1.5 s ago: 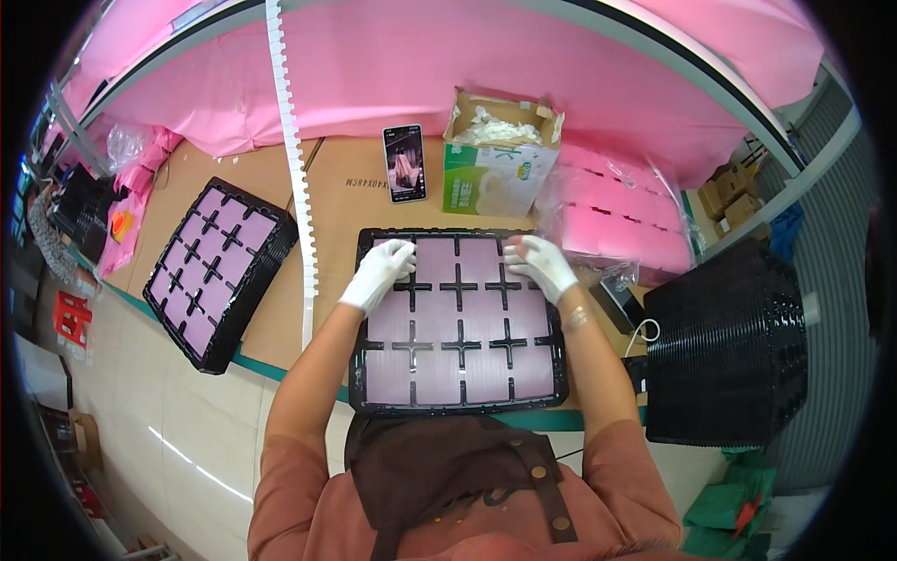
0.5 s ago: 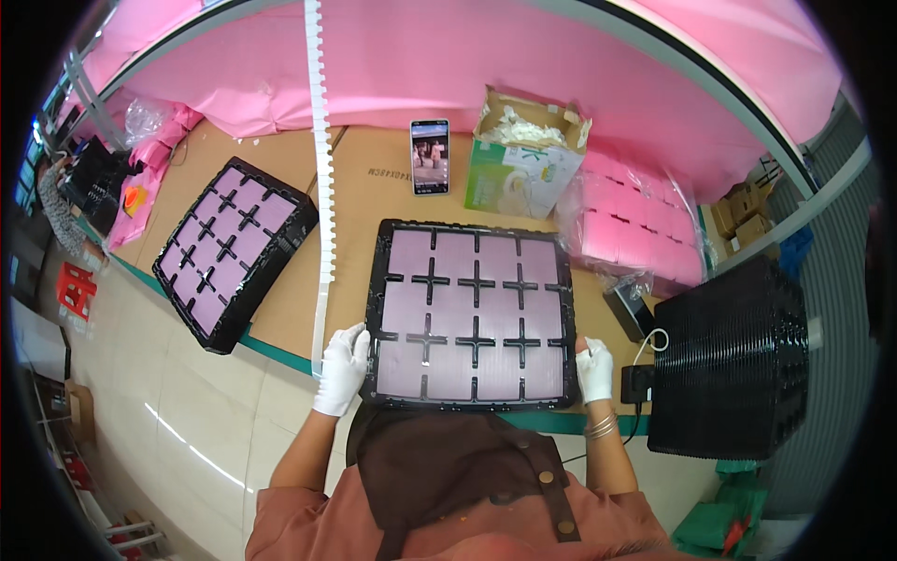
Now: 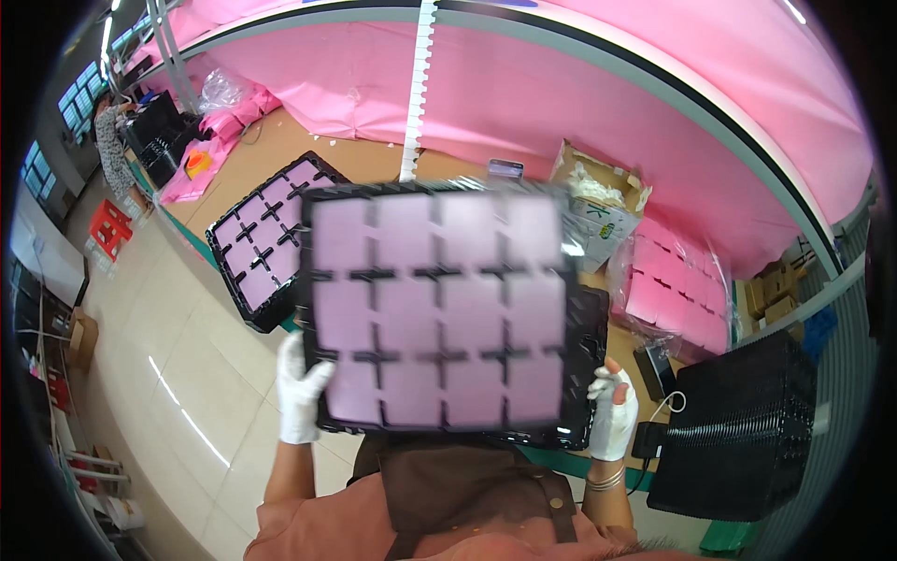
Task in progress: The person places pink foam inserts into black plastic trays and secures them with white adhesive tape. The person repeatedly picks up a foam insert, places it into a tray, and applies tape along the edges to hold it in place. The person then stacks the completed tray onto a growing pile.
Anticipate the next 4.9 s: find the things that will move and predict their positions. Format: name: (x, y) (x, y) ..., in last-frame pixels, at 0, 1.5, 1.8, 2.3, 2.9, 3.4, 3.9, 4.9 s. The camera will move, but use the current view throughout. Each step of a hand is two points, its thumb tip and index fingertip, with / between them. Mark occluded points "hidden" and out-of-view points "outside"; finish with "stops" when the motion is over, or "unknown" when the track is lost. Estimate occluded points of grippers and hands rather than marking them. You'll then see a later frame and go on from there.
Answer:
black plastic tray with pink foam insert: (440, 311) (289, 229) stops
white adhesive tape strip: (416, 105) (415, 164) (401, 168) (372, 176) (368, 183) (391, 173) (366, 193) (412, 176)
left hand: (333, 366)/(304, 329) (426, 290)/(427, 299) (432, 294)/(434, 299) (395, 282)/(398, 293) (389, 289)/(395, 298) (425, 291)/(430, 295) (376, 277)/(381, 282) (439, 310)/(445, 306)
right hand: (628, 382)/(605, 363) (452, 313)/(451, 308) (439, 320)/(440, 317) (478, 275)/(479, 274) (472, 286)/(480, 273) (439, 310)/(440, 309) (436, 386)/(439, 377) (442, 318)/(443, 315)

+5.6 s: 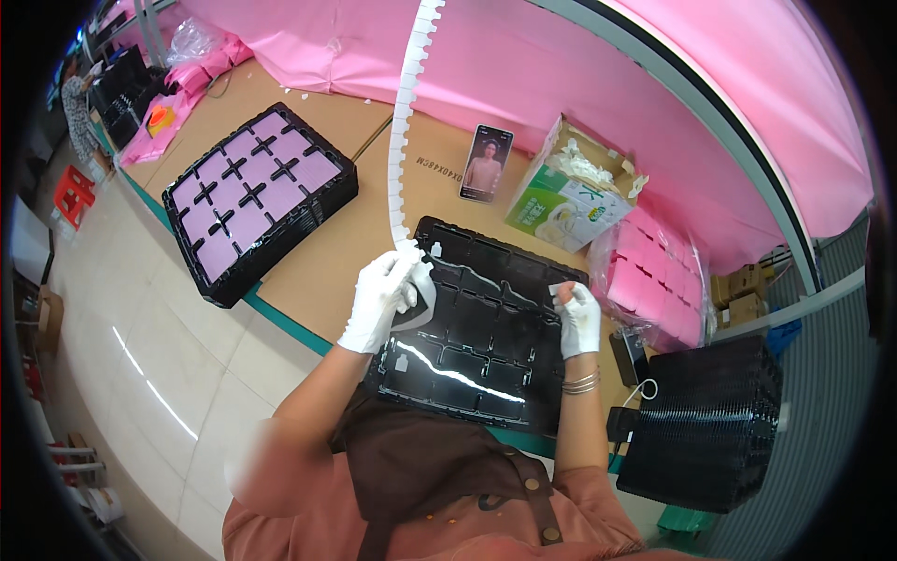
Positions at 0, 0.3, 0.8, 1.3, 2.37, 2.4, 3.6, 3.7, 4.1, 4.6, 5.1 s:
white adhesive tape strip: (398, 140) (400, 137) (401, 135) (408, 135) (393, 133) (394, 133) (396, 145) (400, 143) (391, 144) (384, 149) (385, 156)
left hand: (415, 254)/(423, 265) (419, 261)/(421, 268) (422, 273)/(422, 275) (430, 278)/(427, 283) (412, 271)/(412, 272) (414, 272)/(414, 272) (393, 239)/(399, 240) (395, 240)/(402, 241) (386, 253)/(393, 252) (372, 255)/(378, 255) (372, 287)/(375, 273)
right hand: (560, 286)/(560, 288) (571, 281)/(570, 284) (568, 191)/(575, 178) (437, 295)/(455, 289) (575, 289)/(579, 285) (576, 287)/(579, 284) (561, 396)/(559, 391) (556, 402)/(554, 399) (549, 395)/(559, 388) (550, 397)/(552, 395) (618, 263)/(618, 260)

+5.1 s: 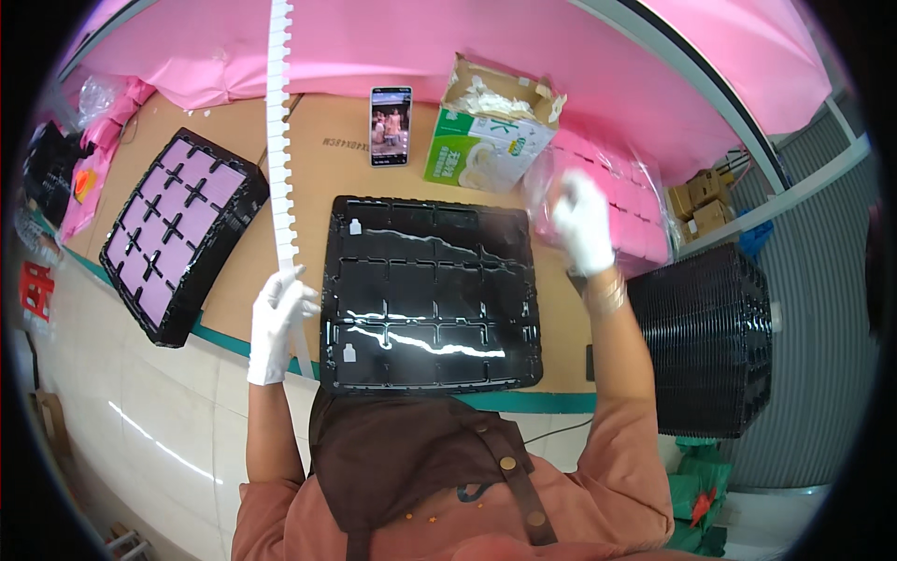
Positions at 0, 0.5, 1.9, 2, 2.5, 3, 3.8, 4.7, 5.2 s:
pink foam insert: (615, 203) (615, 203) (615, 203) (615, 203) (615, 203) (615, 203) (612, 204) (444, 280) (419, 276)
white adhesive tape strip: (279, 147) (267, 129) (236, 173) (236, 175) (231, 178) (254, 136) (290, 84) stops
left hand: (298, 284)/(301, 268) (308, 304)/(303, 293) (309, 303)/(306, 293) (309, 303)/(305, 293) (308, 302)/(305, 292) (306, 299)/(304, 290) (326, 262)/(308, 236) (360, 260)/(362, 262) (349, 273)/(341, 263)
right hand: (555, 195)/(555, 192) (372, 216)/(367, 216) (367, 345)/(368, 342) (368, 344)/(369, 340) (366, 351)/(370, 344) (546, 96)/(542, 88) (574, 217)/(578, 211) (532, 270)/(534, 258) (498, 268)/(515, 261)

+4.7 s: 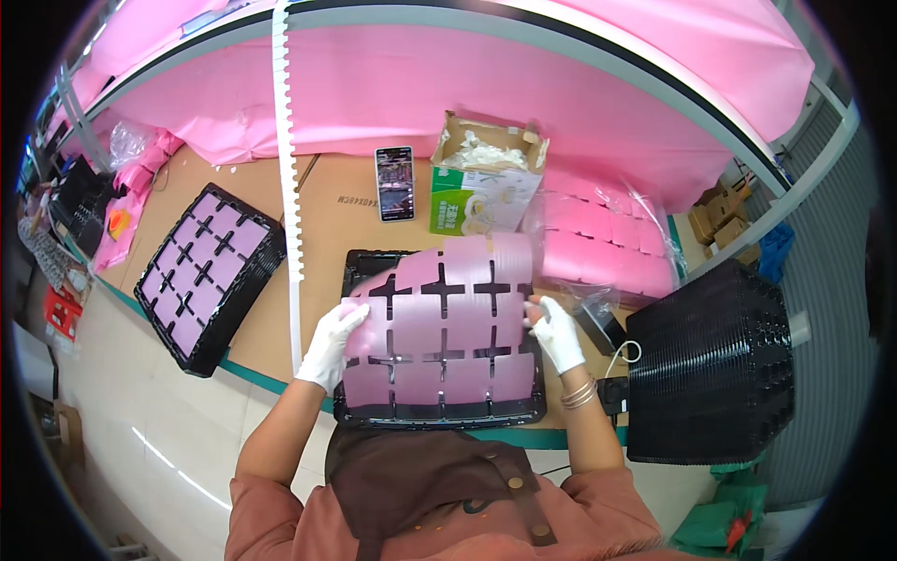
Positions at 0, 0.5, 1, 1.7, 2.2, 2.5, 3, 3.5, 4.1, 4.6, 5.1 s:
black plastic tray: (440, 341) (440, 341) (440, 341) (440, 341) (440, 341) (440, 341) (440, 341) (440, 341) (439, 338) (425, 322) (178, 271)
pink foam insert: (443, 324) (423, 322) (425, 324) (440, 338) (437, 338) (437, 338) (437, 338) (437, 338) (438, 338) (422, 323) (175, 271)
left hand: (365, 309)/(368, 310) (357, 321)/(352, 312) (364, 339)/(359, 321) (372, 354)/(358, 332) (342, 346)/(321, 325) (367, 293)/(362, 278) (359, 278)/(359, 280) (386, 412)/(370, 409) (339, 365)/(332, 358) (346, 392)/(315, 357) (154, 354)/(138, 344)
right hand: (528, 309)/(530, 298) (499, 311)/(516, 303) (501, 304)/(511, 305) (520, 331)/(530, 334) (533, 330)/(543, 330) (509, 287)/(509, 284) (522, 278)/(521, 279) (499, 386)/(517, 400) (551, 351)/(554, 353) (561, 346)/(545, 350) (499, 352)/(490, 354)

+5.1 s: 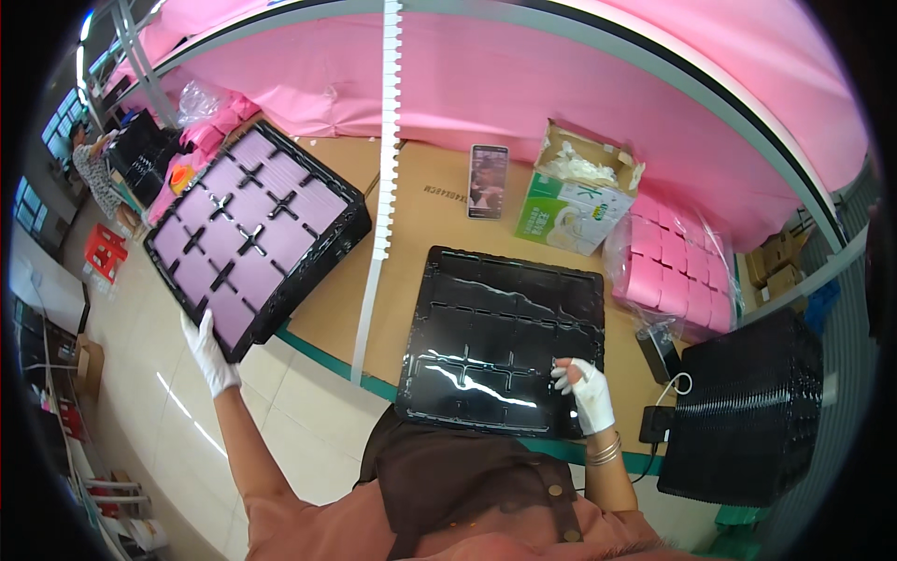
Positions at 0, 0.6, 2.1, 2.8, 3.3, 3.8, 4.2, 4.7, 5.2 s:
black plastic tray: (252, 230) (270, 238) stops
pink foam insert: (249, 230) (268, 238) stops
white adhesive tape strip: (387, 182) (387, 182) (387, 182) (387, 182) (387, 182) (387, 182) (387, 171) (397, 138) (380, 155)
left hand: (208, 309)/(192, 296) (228, 295)/(221, 292) (295, 438)/(289, 432) (392, 458)/(394, 459) (388, 430)/(390, 435) (352, 407)/(350, 417) (379, 237)/(372, 230) (424, 309)/(426, 317) (388, 373)/(386, 374)
right hand: (569, 365)/(558, 365) (509, 378)/(505, 371) (595, 409)/(594, 420) (622, 403)/(624, 404) (615, 430)/(620, 419) (620, 413)/(620, 411) (600, 385)/(601, 382) (494, 69)/(480, 23) outside

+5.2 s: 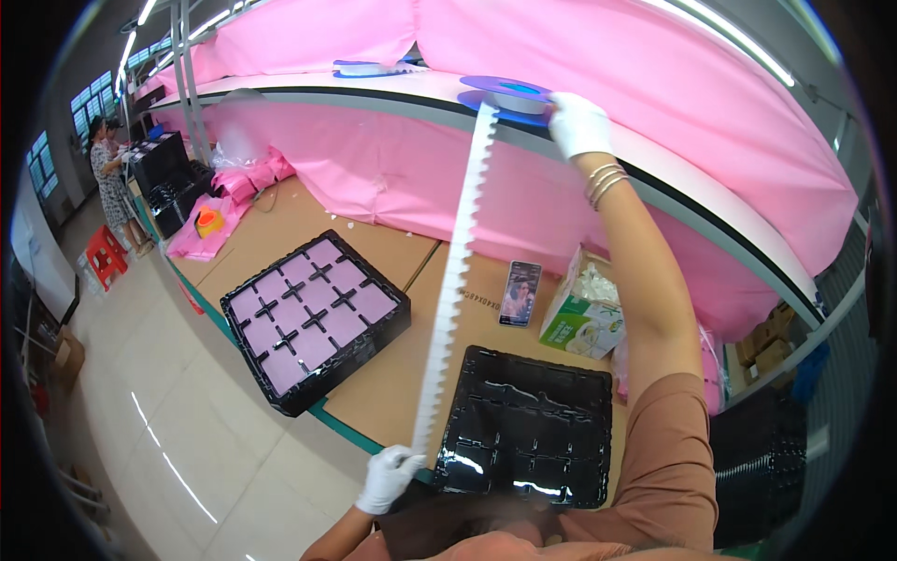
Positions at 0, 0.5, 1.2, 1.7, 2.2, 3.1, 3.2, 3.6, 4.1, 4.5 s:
white adhesive tape strip: (455, 273) (459, 287) (448, 260) (466, 269) (463, 268) (466, 278) (452, 288) (436, 290) (443, 303) (461, 299)
blue tape reel: (509, 98) (518, 99) (540, 120) (540, 120) (540, 120) (540, 120) hidden hidden hidden hidden
left hand: (424, 456)/(421, 457) (415, 484)/(410, 484) (448, 407)/(454, 404) (445, 401)/(448, 407) (423, 407)/(427, 413) (461, 415)/(466, 412) (461, 418)/(466, 420) (410, 412)/(414, 412) (421, 419)/(426, 417) (462, 426)/(469, 431)
right hand: (558, 107)/(553, 104) (536, 100)/(531, 96) (464, 421)/(461, 416) (475, 425)/(482, 422) (489, 373)/(492, 368) (471, 430)/(471, 425) (470, 436)/(475, 429) (473, 466)/(474, 460) (469, 463)/(474, 450) (476, 439)/(477, 435)

